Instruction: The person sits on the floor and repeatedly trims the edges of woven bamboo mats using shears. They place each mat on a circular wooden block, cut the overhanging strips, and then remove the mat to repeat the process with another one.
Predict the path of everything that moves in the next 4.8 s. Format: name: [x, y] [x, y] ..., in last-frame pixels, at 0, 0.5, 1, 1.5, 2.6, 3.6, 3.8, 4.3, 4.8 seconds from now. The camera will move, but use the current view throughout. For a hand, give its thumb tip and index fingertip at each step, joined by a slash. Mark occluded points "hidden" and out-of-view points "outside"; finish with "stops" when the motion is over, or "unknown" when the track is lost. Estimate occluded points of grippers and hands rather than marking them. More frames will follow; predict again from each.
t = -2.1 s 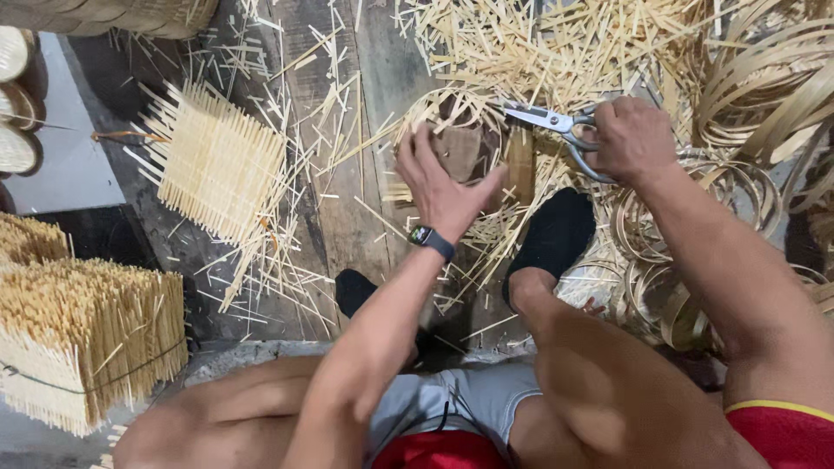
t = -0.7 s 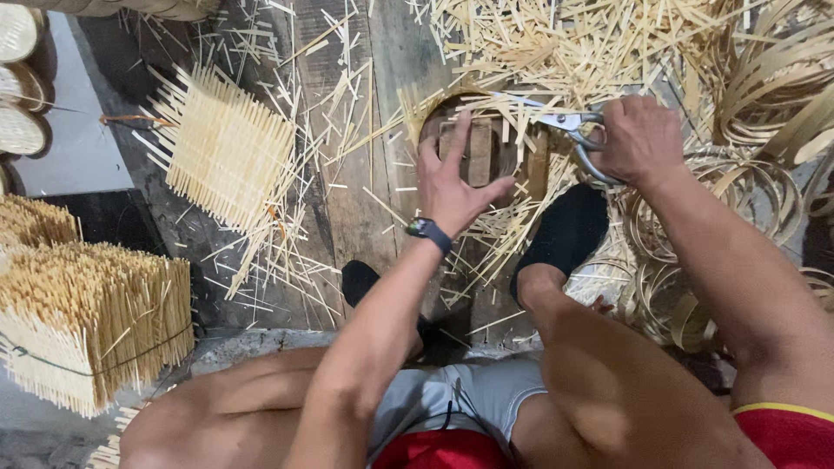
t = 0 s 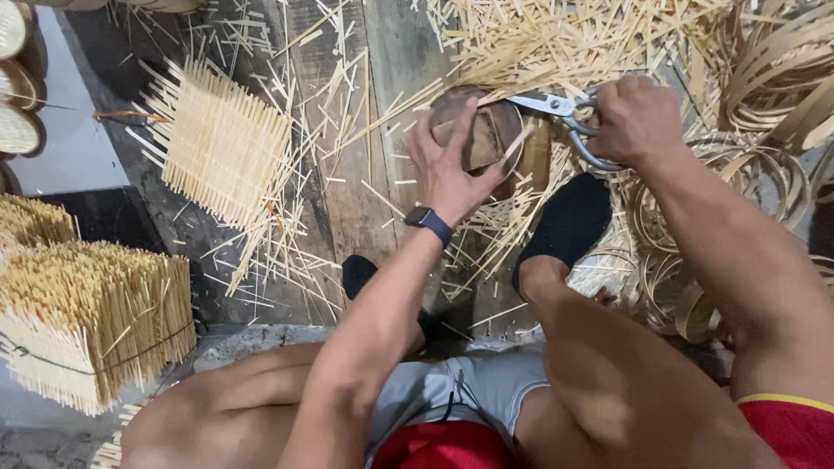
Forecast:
large metal shears: [563, 107] [577, 95] [569, 109] [578, 94] [668, 35] stops
round wooden block with handle: [478, 137] [483, 140] [477, 139] [485, 136] [490, 151] [509, 147] [508, 145] [577, 136] [600, 144]
round woven bamboo tray: [469, 91] [473, 90] [467, 88] [477, 83] [492, 103] [482, 121] [483, 121] [438, 137] outside
left hand: [493, 170]/[476, 102] [500, 187]/[506, 125] [495, 179]/[470, 103] [499, 180]/[486, 101] [438, 145]/[437, 144] [462, 164]/[457, 145] [474, 134]/[470, 115] [378, 110]/[394, 147] [381, 79]/[384, 70]
right hand: [577, 124]/[614, 114] [588, 125]/[623, 100] [587, 125]/[619, 110] [605, 115]/[622, 118] [533, 159]/[538, 169] [536, 146]/[545, 132] [498, 161]/[529, 133] [614, 147]/[586, 128] [643, 148]/[616, 129]

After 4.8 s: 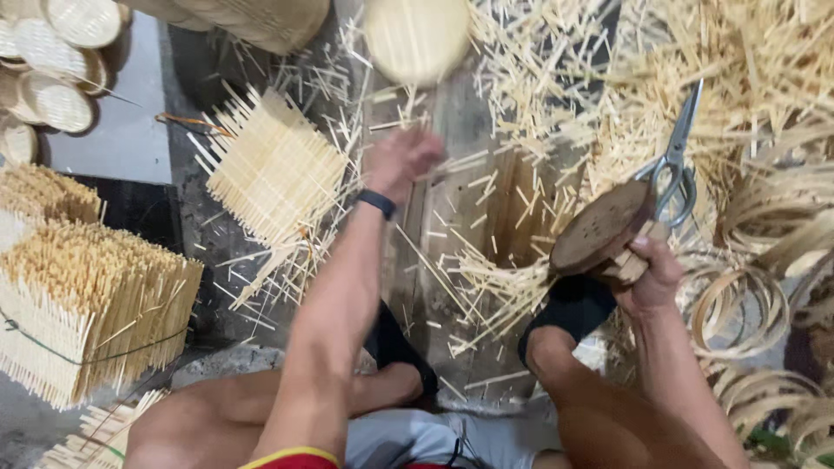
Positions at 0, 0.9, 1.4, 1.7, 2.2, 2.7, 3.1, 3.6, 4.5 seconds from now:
round wooden block with handle: [605, 231] [491, 205] [491, 205] [491, 205] [491, 205] hidden hidden hidden hidden
square woven bamboo mat: [274, 167] [274, 167] [270, 149] [274, 153] [218, 172] [496, 199] [507, 200] [489, 197] [495, 200]
left hand: [424, 138]/[426, 131] [310, 202]/[279, 170] [274, 184]/[241, 172] [258, 203]/[252, 206] [134, 210]/[153, 206] [442, 208]/[432, 194] [425, 198]/[421, 197] [400, 201]/[395, 203] [348, 206]/[289, 190]
right hand: [638, 241]/[616, 222] [541, 224]/[534, 229] [548, 231]/[538, 240] [556, 233]/[543, 238] [558, 226]/[545, 233] [551, 203]/[570, 184] [565, 206]/[570, 192] [568, 207]/[564, 199] [543, 214]/[551, 198]

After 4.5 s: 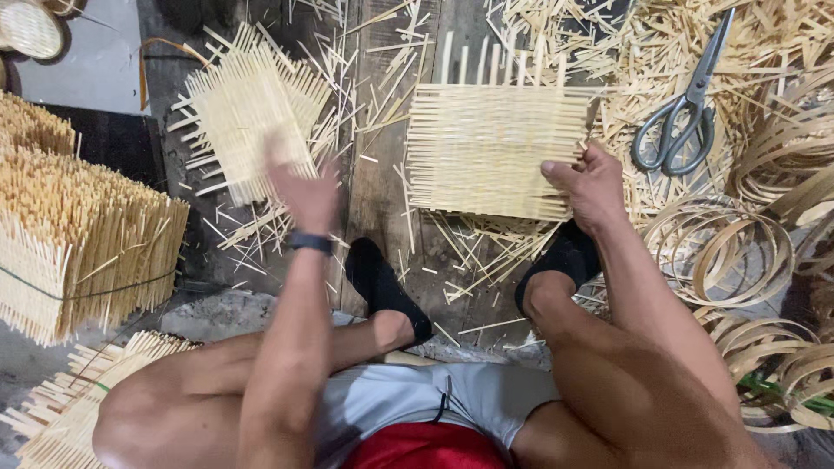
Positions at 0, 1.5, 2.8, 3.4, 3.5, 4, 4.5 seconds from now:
square woven bamboo mat: [495, 149] [522, 162] stops
thin bamboo hoop: hidden outside [569, 422] [528, 314] [526, 305] [508, 164] [509, 156]
left hand: [335, 153]/[268, 132] [617, 154]/[609, 110] [544, 208]/[564, 279] [474, 151]/[462, 180] [471, 142]/[457, 171] [450, 149]/[445, 143] [450, 147]/[443, 136]
right hand: [545, 168]/[554, 150] outside [564, 293]/[590, 278] [655, 213]/[646, 254] [649, 202]/[643, 247] [570, 162]/[577, 157] [564, 154]/[573, 148]

